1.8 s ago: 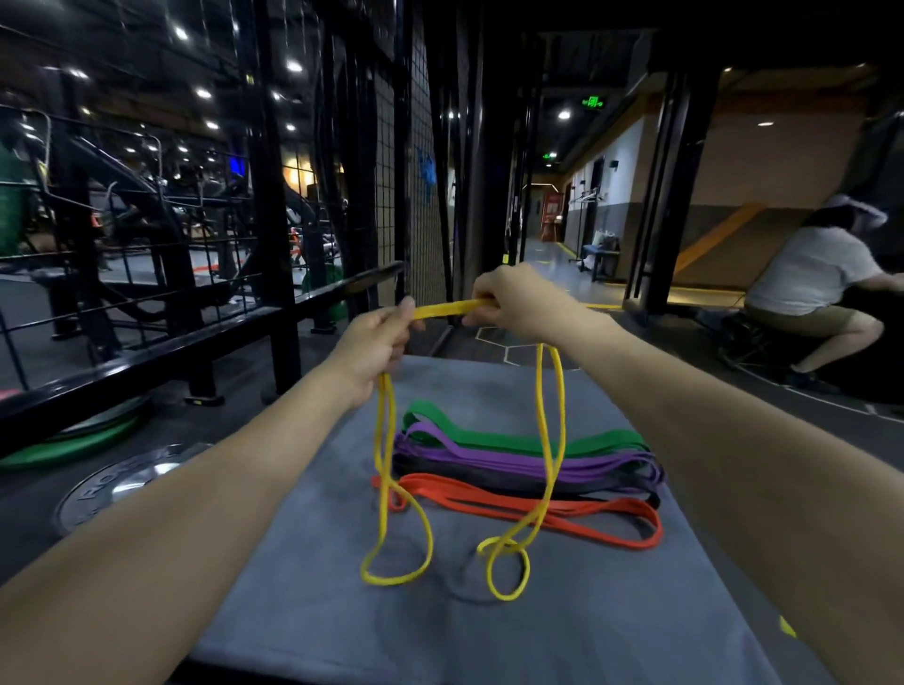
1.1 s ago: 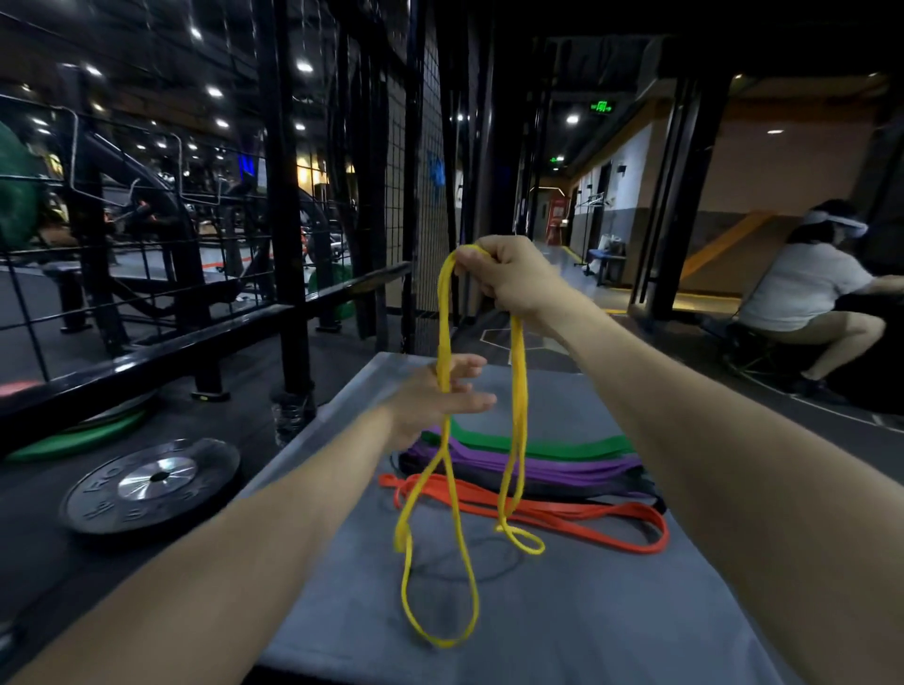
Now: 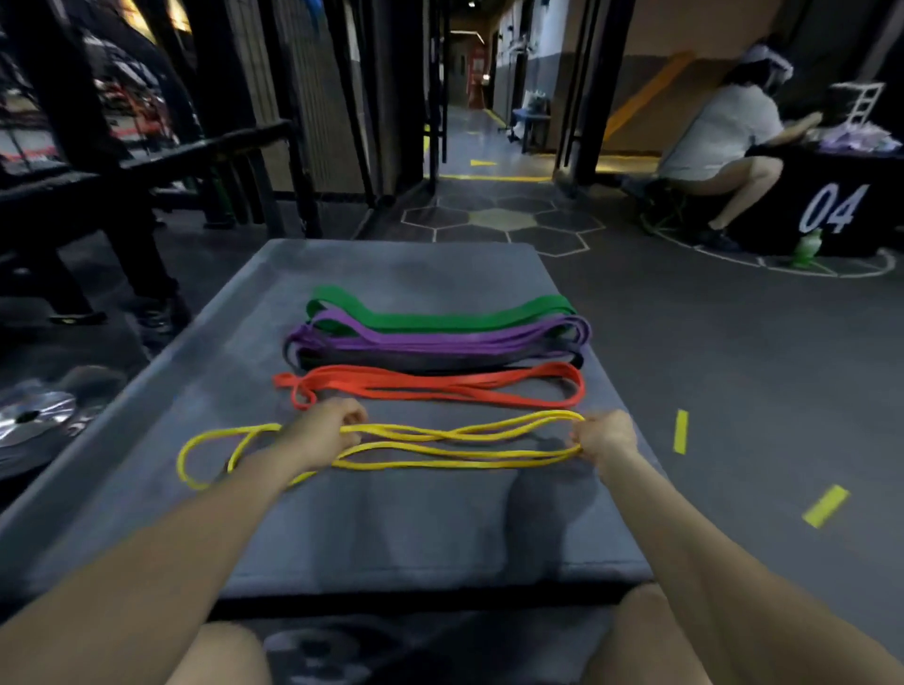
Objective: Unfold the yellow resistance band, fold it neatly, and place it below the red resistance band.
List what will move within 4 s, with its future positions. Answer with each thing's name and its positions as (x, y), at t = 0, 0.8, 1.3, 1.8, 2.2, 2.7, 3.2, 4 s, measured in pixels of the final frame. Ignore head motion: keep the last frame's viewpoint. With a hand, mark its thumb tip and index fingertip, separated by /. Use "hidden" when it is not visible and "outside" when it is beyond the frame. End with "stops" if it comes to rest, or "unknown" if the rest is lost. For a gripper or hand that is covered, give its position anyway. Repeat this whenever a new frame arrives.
yellow resistance band: (388, 442) (422, 445) (423, 443) (433, 445) (412, 445) (402, 445) (417, 441) (420, 445)
left hand: (358, 438)/(363, 422) (217, 464)/(198, 448) (241, 444)/(233, 434) (235, 448)/(240, 444) (226, 435)/(221, 429) (221, 430)/(225, 425) (235, 431)/(225, 419) (416, 446)/(422, 428)
right hand: (576, 432)/(571, 437) (353, 440)/(352, 422) (338, 449)/(342, 446) (372, 436)/(369, 428) (480, 421)/(465, 406) (568, 435)/(580, 426) (609, 439)/(617, 427) (598, 416)/(606, 396)

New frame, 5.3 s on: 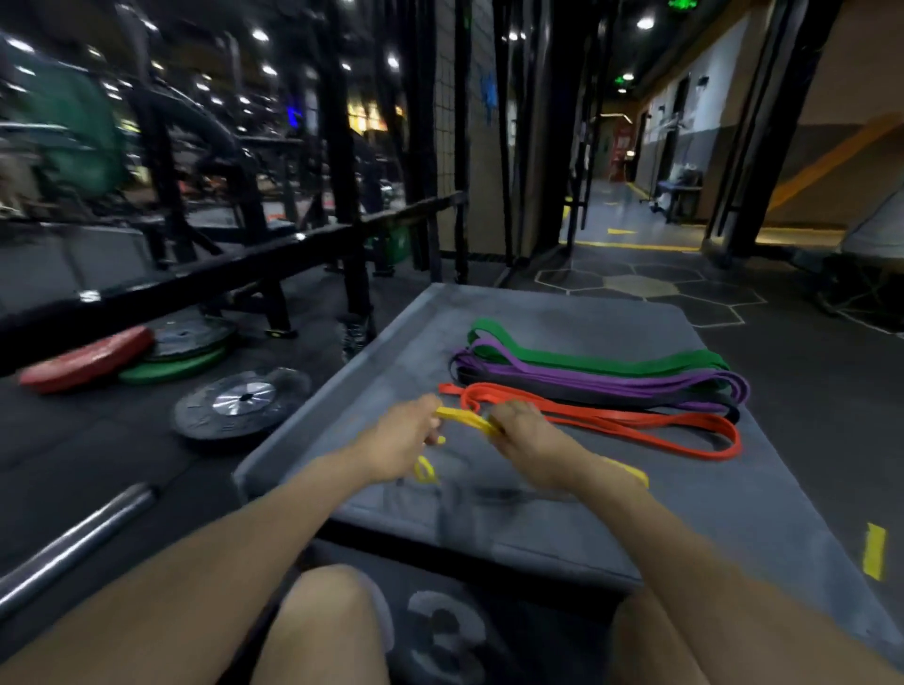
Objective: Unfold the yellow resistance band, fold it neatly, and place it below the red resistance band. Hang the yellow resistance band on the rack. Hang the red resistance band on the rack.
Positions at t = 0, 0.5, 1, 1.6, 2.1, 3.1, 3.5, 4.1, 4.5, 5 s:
yellow resistance band: (473, 424) (70, 371) outside outside outside outside outside stops
left hand: (435, 417)/(440, 431) outside unknown
right hand: (493, 436)/(498, 437) (70, 281)/(56, 296) outside outside outside outside (239, 276)/(242, 240) (576, 397)/(575, 383) (600, 425)/(601, 403) (604, 461)/(603, 440)

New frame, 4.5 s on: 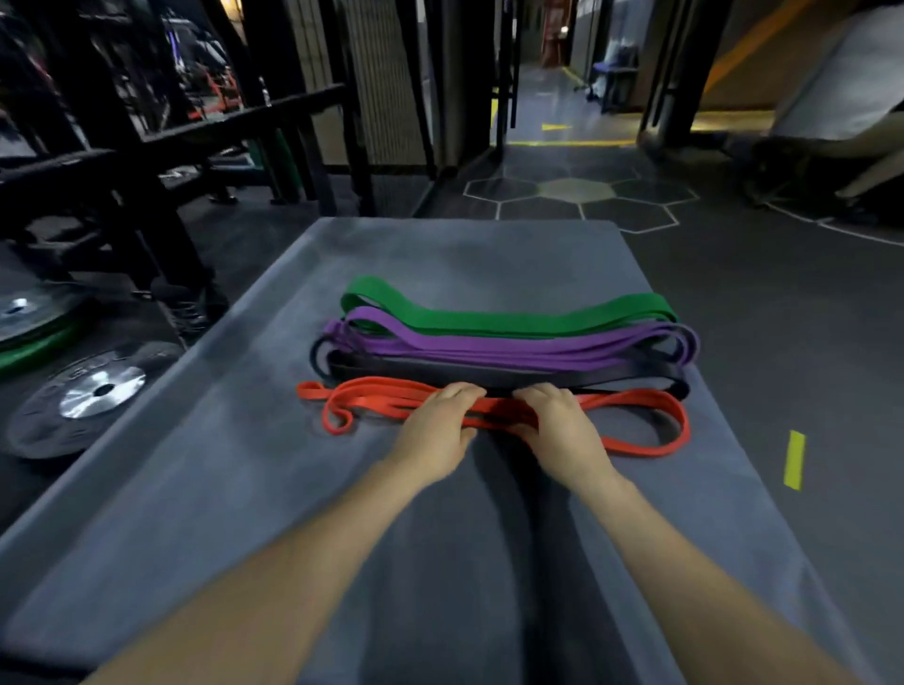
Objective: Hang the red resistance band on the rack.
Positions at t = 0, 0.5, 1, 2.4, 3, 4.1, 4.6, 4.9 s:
red resistance band: (494, 412) (491, 422) (485, 426) (356, 401) outside hidden hidden hidden
left hand: (469, 425)/(484, 385) (468, 429)/(476, 400) (432, 431)/(440, 431) (321, 320)/(343, 318) outside unknown
right hand: (513, 422)/(514, 388) (522, 464)/(519, 438) (508, 463)/(509, 444) (379, 317)/(371, 281) outside unknown

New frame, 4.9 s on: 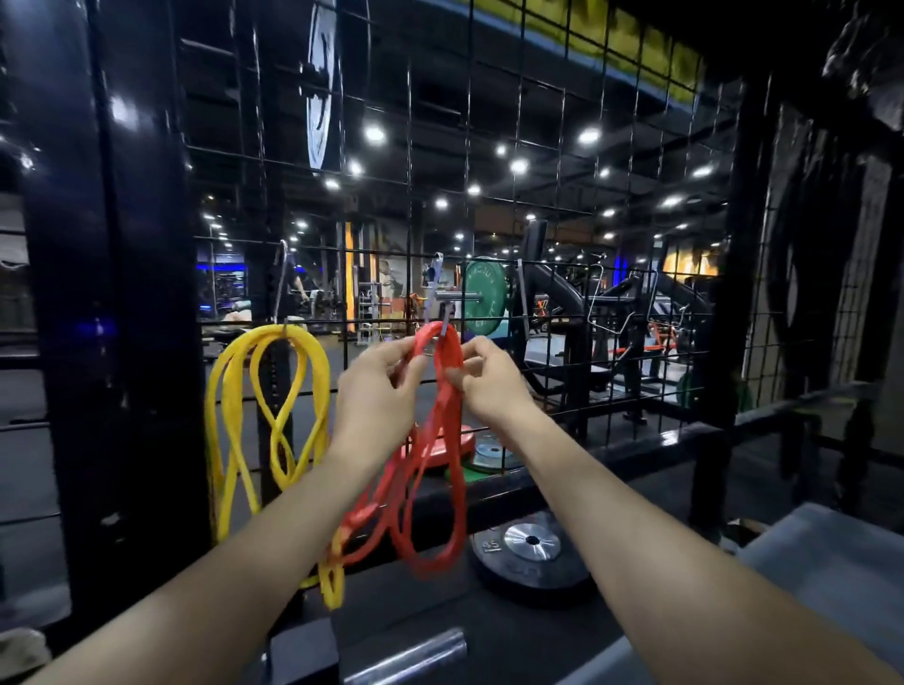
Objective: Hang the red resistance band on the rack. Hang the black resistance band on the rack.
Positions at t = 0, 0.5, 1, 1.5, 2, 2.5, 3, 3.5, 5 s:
red resistance band: (428, 445) (448, 438) (446, 436) (449, 417) stops
left hand: (422, 350)/(425, 335) (444, 383)/(434, 343) (421, 383)/(419, 330) (482, 408)/(479, 364) (814, 631)/(798, 585) outside outside outside outside
right hand: (449, 372)/(448, 366) (473, 371)/(459, 349) (472, 386)/(457, 345) (522, 406)/(527, 364) (860, 635)/(846, 588) outside outside outside outside

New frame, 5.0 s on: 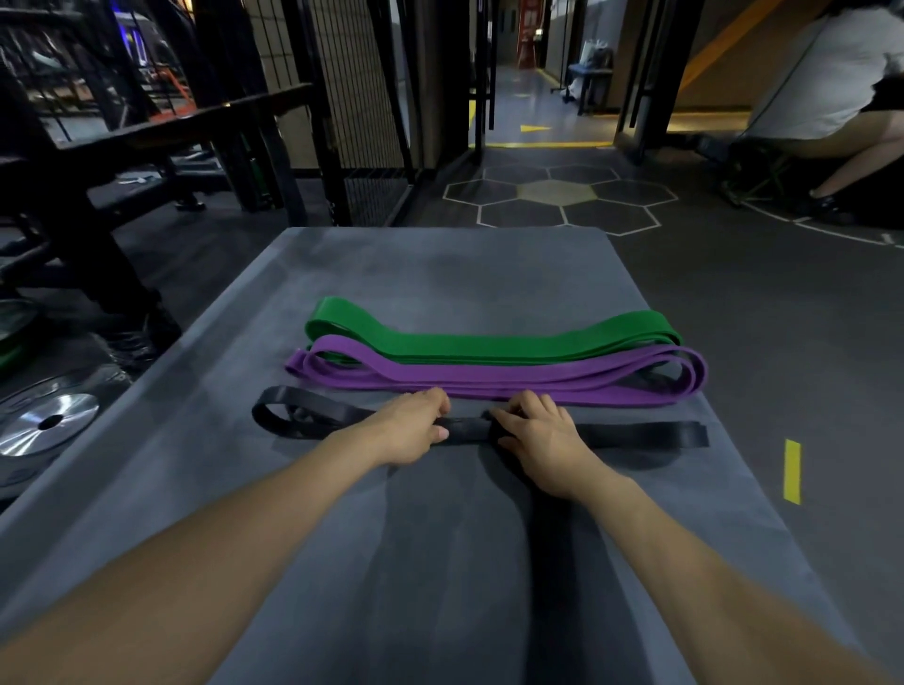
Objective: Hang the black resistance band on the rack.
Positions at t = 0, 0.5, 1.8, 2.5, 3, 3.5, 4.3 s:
black resistance band: (477, 429) (385, 393) hidden hidden hidden outside hidden
left hand: (446, 427)/(447, 412) (379, 363)/(412, 349) unknown
right hand: (498, 431)/(488, 397) (426, 394)/(434, 310) unknown

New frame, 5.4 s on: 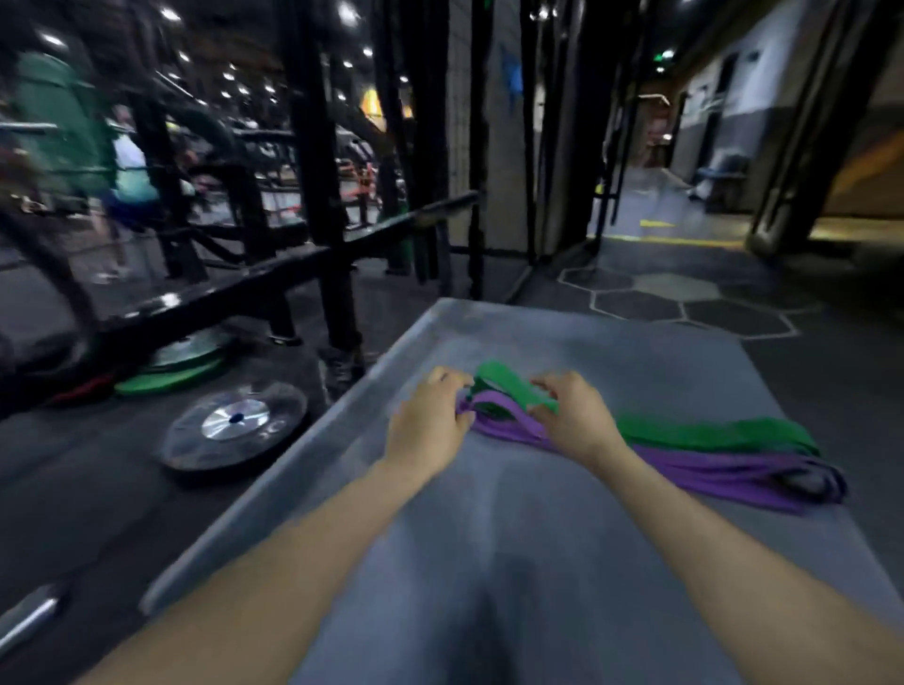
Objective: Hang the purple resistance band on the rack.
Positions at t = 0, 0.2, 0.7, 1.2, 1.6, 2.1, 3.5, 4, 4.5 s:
purple resistance band: (657, 460) (657, 460) (645, 457) (637, 459) (633, 456) (684, 447) (715, 467) (646, 462) (462, 482)
left hand: (470, 409)/(468, 380) (511, 439)/(514, 414) (494, 396)/(470, 410) (468, 408)/(452, 398) (473, 412)/(470, 404) (626, 370)/(601, 349) (658, 481)/(638, 451) (594, 439)/(575, 417) (491, 411)/(480, 387)
right hand: (530, 414)/(529, 387) (597, 447)/(595, 426) (547, 440)/(544, 417) (549, 444)/(536, 425) (549, 446)/(538, 425) (588, 383)/(611, 370) (803, 466)/(838, 460) (721, 431)/(765, 397) (504, 388)/(508, 353)

